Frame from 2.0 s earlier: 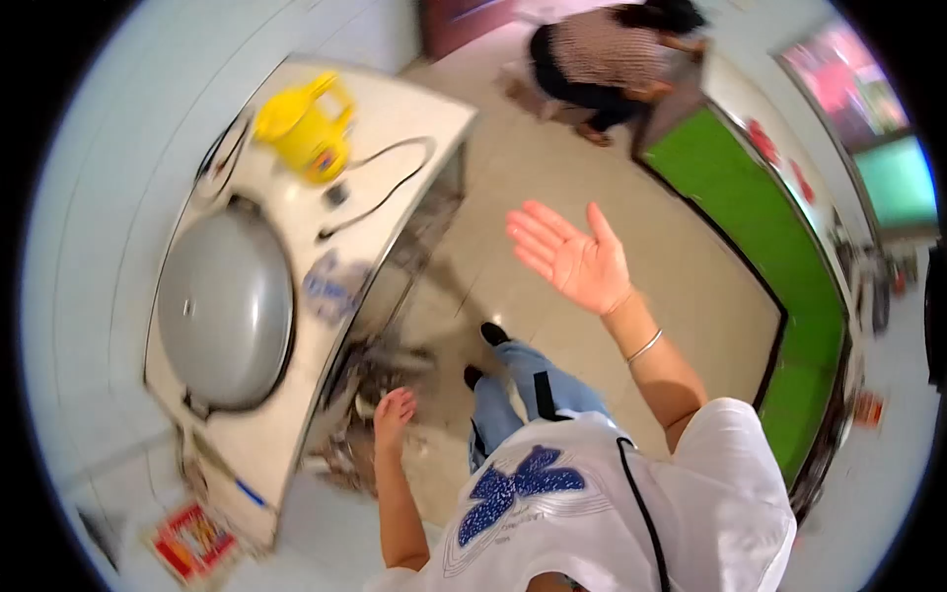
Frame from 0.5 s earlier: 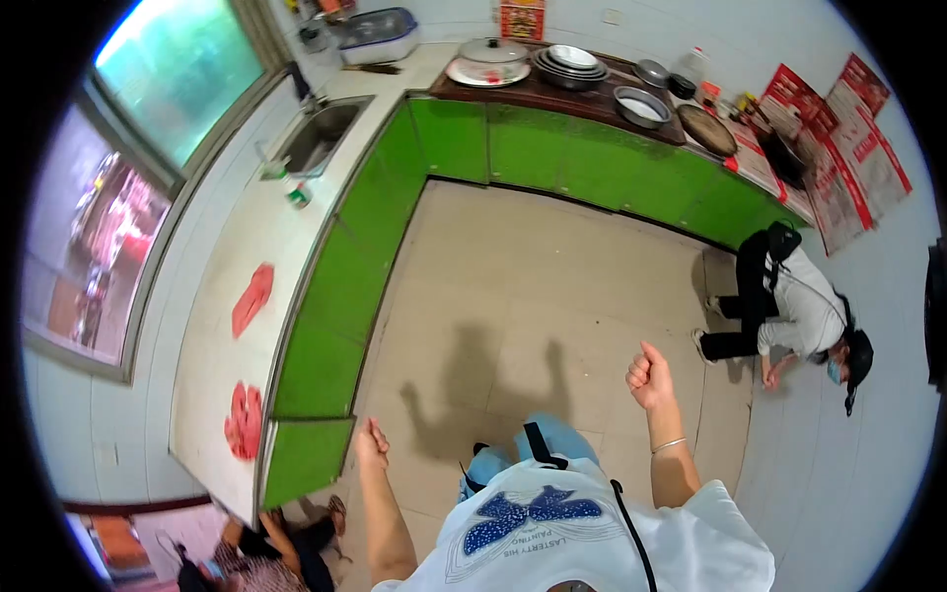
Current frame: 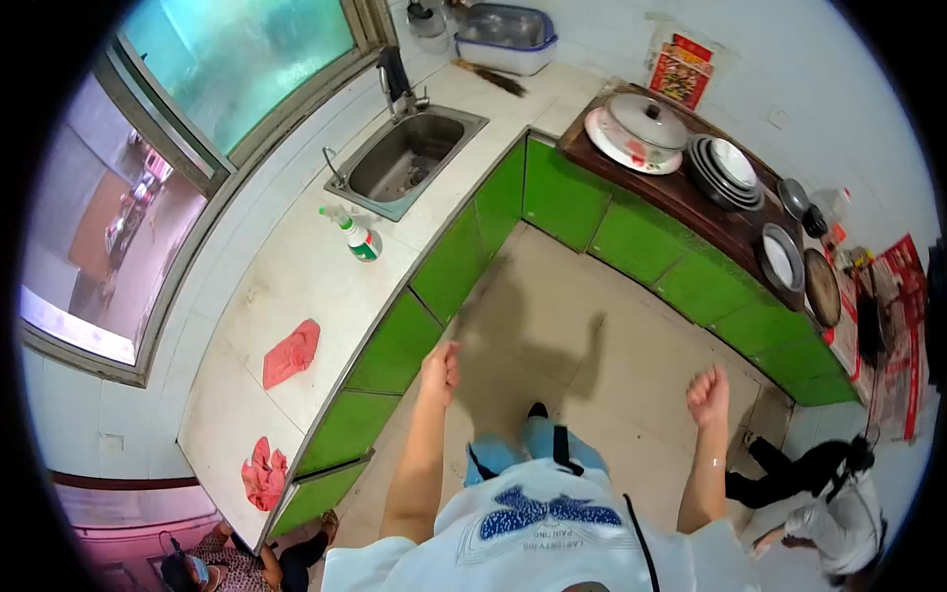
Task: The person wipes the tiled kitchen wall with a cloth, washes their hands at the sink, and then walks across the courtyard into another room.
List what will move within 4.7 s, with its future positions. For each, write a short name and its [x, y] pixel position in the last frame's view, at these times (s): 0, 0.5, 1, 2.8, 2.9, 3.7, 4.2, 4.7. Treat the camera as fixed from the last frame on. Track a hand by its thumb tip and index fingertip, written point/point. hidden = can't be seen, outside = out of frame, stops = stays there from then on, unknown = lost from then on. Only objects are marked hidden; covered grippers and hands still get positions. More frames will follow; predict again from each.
left hand: [446, 338]/[453, 342] [409, 200]/[414, 200] [391, 169]/[395, 167] [396, 152]/[397, 152] [387, 152]/[393, 156] [390, 149]/[395, 151] [398, 150]/[400, 150] [400, 145]/[399, 148]
right hand: [715, 357]/[713, 382] [514, 113]/[520, 122] [429, 94]/[431, 91] [401, 134]/[395, 147] [394, 138]/[393, 153] [400, 157]/[394, 158] [384, 154]/[387, 156] [387, 151]/[394, 151]

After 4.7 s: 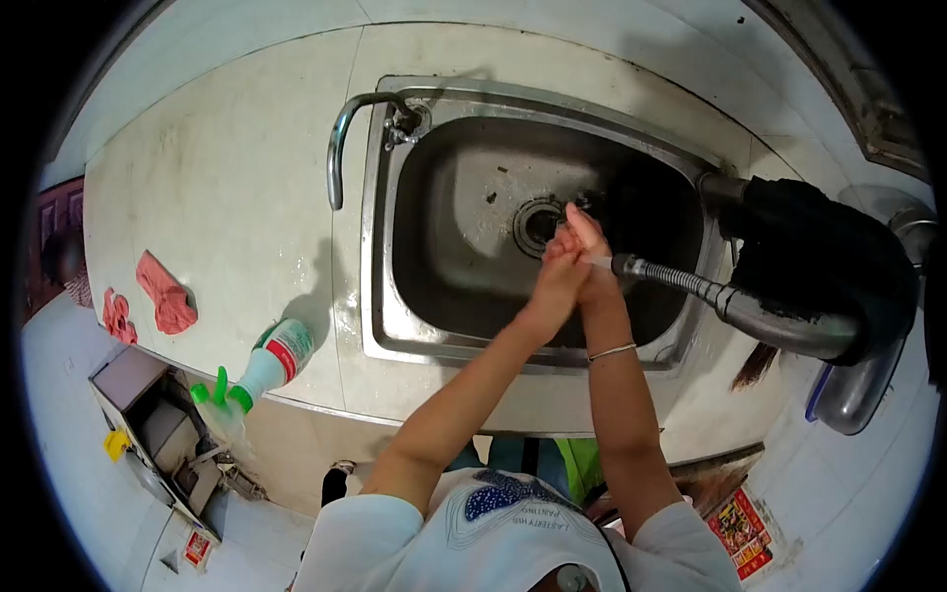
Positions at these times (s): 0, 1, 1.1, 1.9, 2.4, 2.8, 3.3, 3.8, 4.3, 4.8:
left hand: [590, 251]/[593, 228] [592, 220]/[591, 236] [585, 214]/[586, 233] [577, 224]/[597, 208] [599, 244]/[605, 201] [593, 255]/[599, 209] [593, 247]/[600, 199] [570, 195]/[564, 190] [595, 197]/[587, 200] [570, 180]/[570, 208]
right hand: [573, 199]/[576, 223] [561, 245]/[556, 214] [553, 244]/[545, 213] [608, 195]/[590, 202] [607, 216]/[582, 201] [581, 217]/[581, 206] [574, 219]/[580, 204] [575, 186]/[545, 178] [564, 208]/[565, 182] [568, 237]/[563, 224]

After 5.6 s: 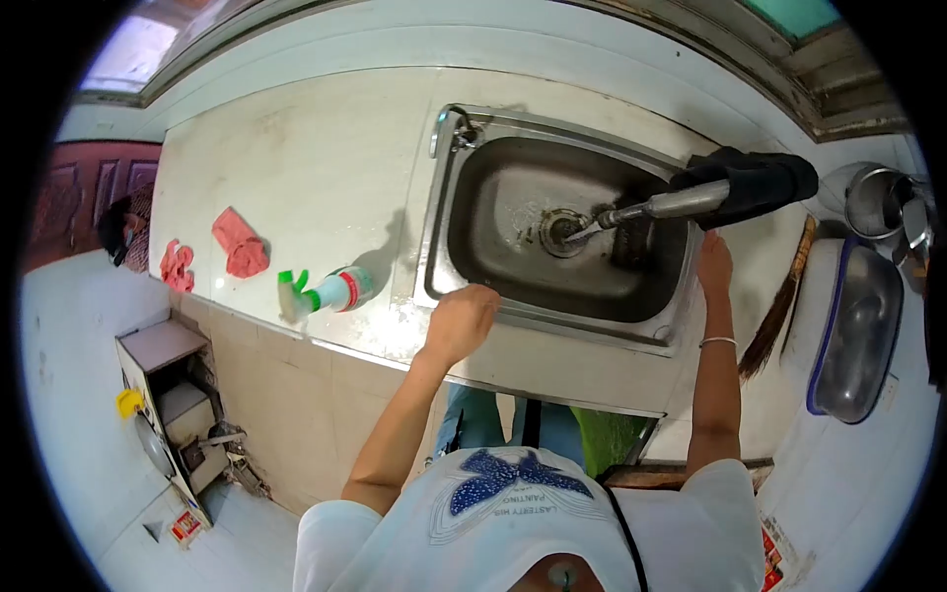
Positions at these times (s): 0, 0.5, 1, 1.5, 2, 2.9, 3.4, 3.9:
left hand: [492, 303]/[494, 295] [420, 382]/[419, 376] [302, 494]/[305, 504] [269, 509]/[274, 512] [285, 496]/[289, 496] [122, 385]/[123, 385] [109, 336]/[105, 338] [86, 259]/[83, 263]
right hand: [707, 227]/[706, 239] [696, 218]/[689, 233] [384, 389]/[389, 400] [219, 404]/[228, 400] [164, 379]/[157, 369] [158, 328]/[161, 325] [129, 305]/[131, 314] [127, 311]/[130, 319]

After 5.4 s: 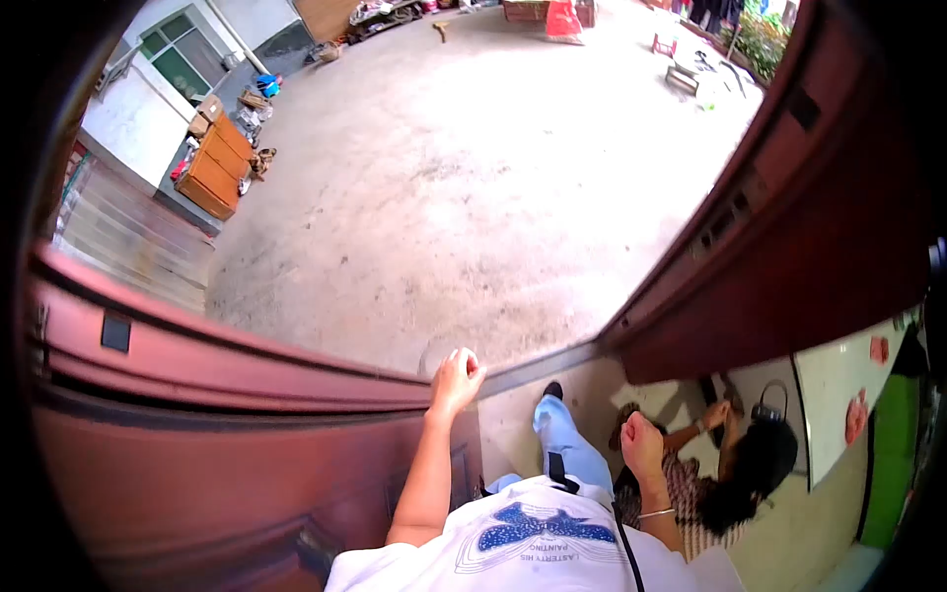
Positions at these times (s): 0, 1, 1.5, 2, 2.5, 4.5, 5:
left hand: [481, 365]/[472, 364] [415, 202]/[409, 193] [406, 128]/[410, 131] [384, 127]/[391, 130] [423, 103]/[424, 107] unknown
right hand: [626, 422]/[635, 427] [593, 179]/[604, 184] [553, 136]/[557, 142] [572, 114]/[569, 123] [600, 126]/[596, 139] unknown

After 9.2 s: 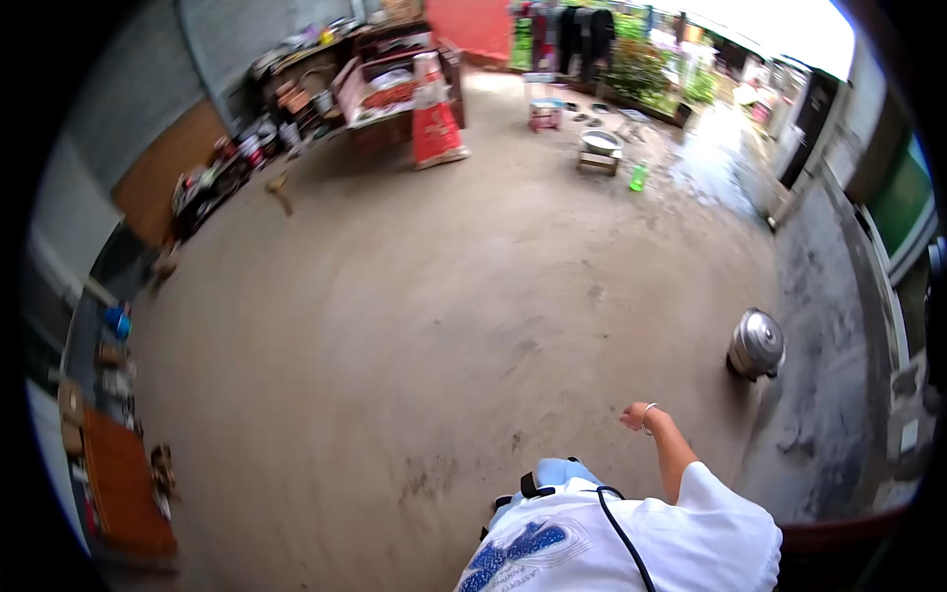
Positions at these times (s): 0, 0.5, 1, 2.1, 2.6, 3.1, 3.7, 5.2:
left hand: [413, 579]/[420, 578] [298, 536]/[297, 533] outside outside outside unknown
right hand: [625, 417]/[632, 415] [517, 390]/[518, 395] [332, 342]/[337, 344] [192, 479]/[194, 478] [166, 554]/[167, 555] outside unknown

